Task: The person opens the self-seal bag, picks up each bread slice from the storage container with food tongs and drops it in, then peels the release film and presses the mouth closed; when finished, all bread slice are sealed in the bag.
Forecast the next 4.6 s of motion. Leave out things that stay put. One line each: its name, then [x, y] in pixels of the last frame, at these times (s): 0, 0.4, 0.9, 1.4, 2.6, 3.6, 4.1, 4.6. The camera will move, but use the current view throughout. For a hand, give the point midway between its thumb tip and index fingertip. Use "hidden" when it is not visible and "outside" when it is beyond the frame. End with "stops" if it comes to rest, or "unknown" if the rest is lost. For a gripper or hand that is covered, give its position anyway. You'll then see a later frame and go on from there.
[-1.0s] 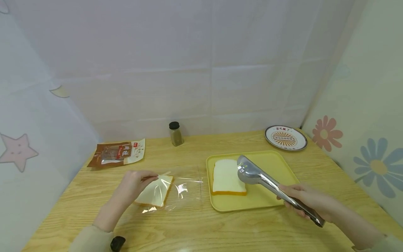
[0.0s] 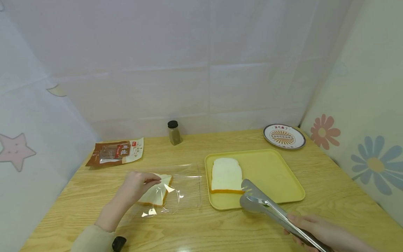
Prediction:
metal food tongs: [282, 219] [277, 219] [265, 212] [256, 205] [246, 189] [254, 181] [256, 183] [247, 184]
white bread slice: [227, 176] [227, 176] [226, 174] [226, 170] [228, 169] [229, 167] [224, 175] [212, 186]
right hand: [282, 226] [273, 224] [261, 221] [252, 212] [242, 197] [251, 188] [255, 188] [249, 188]

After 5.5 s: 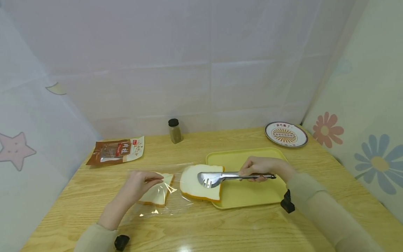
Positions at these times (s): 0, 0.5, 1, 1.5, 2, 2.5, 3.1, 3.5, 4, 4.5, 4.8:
metal food tongs: [236, 176] [227, 175] [221, 174] [214, 176] [204, 177] [200, 178] [197, 178] [193, 179] [189, 178] [191, 175] [195, 174]
white bread slice: [202, 183] [193, 182] [188, 183] [183, 185] [174, 186] [169, 186] [165, 185] [162, 186] [158, 186] [160, 185] [161, 185]
white bread slice: [156, 190] [156, 190] [156, 190] [156, 190] [156, 190] [156, 190] [156, 190] [156, 190] [156, 190] [156, 190] [152, 203]
right hand: [236, 178] [227, 176] [220, 176] [214, 177] [206, 179] [203, 179] [197, 180] [194, 180] [188, 180] [191, 178] [195, 177]

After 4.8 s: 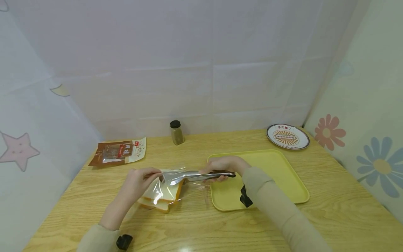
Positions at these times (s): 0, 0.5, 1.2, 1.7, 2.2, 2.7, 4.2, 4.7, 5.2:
metal food tongs: [197, 176] [206, 174] [223, 171] [245, 172] [270, 176] [302, 179] [331, 180] stops
right hand: [197, 179] [206, 177] [223, 174] [244, 175] [274, 184] [300, 183] [326, 184] [326, 185] [323, 182]

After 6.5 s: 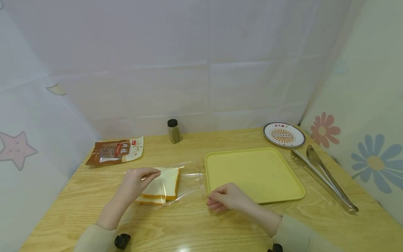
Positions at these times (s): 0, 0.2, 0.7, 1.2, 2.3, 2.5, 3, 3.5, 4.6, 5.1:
white bread slice: [160, 183] [160, 183] [160, 183] [160, 183] [160, 183] [160, 183] [160, 183] [159, 183] [168, 178] [168, 157]
clear self-seal bag: [168, 185] [168, 185] [168, 186] [168, 186] [165, 186] [165, 186] [167, 186] [168, 185] [173, 170] [170, 148]
left hand: [154, 174] [154, 174] [153, 175] [154, 176] [159, 157] [166, 158] [175, 166] [176, 161] [143, 142] [131, 130]
right hand: [203, 197] [192, 201] [181, 196] [178, 197] [177, 195] [177, 194] [177, 194] [181, 192] [200, 147] [195, 128]

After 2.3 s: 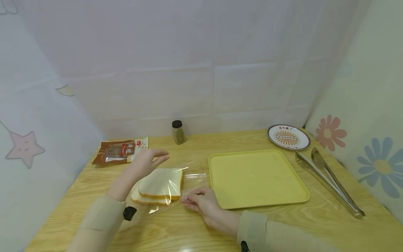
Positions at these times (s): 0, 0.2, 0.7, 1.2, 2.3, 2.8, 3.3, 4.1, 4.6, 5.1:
white bread slice: [161, 183] [161, 183] [161, 183] [164, 183] [173, 178] [173, 158] [174, 158] [172, 170] [171, 175] [173, 177]
clear self-seal bag: [169, 186] [169, 186] [171, 186] [172, 185] [177, 170] [174, 149] [175, 149] [173, 160] [172, 166] [174, 168]
left hand: [164, 158] [170, 159] [179, 166] [180, 162] [148, 143] [137, 130] [130, 123] [128, 140] [129, 146] [131, 149]
right hand: [181, 195] [181, 194] [181, 194] [185, 192] [204, 148] [199, 129] [202, 122] [199, 135] [199, 141] [200, 144]

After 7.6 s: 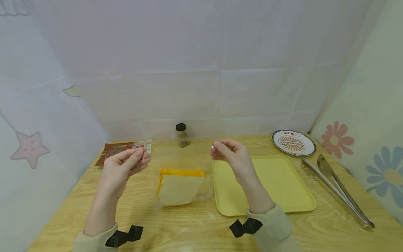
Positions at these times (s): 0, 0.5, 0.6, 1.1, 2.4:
right hand: [209, 144] [205, 125] [191, 129] [145, 145] unknown

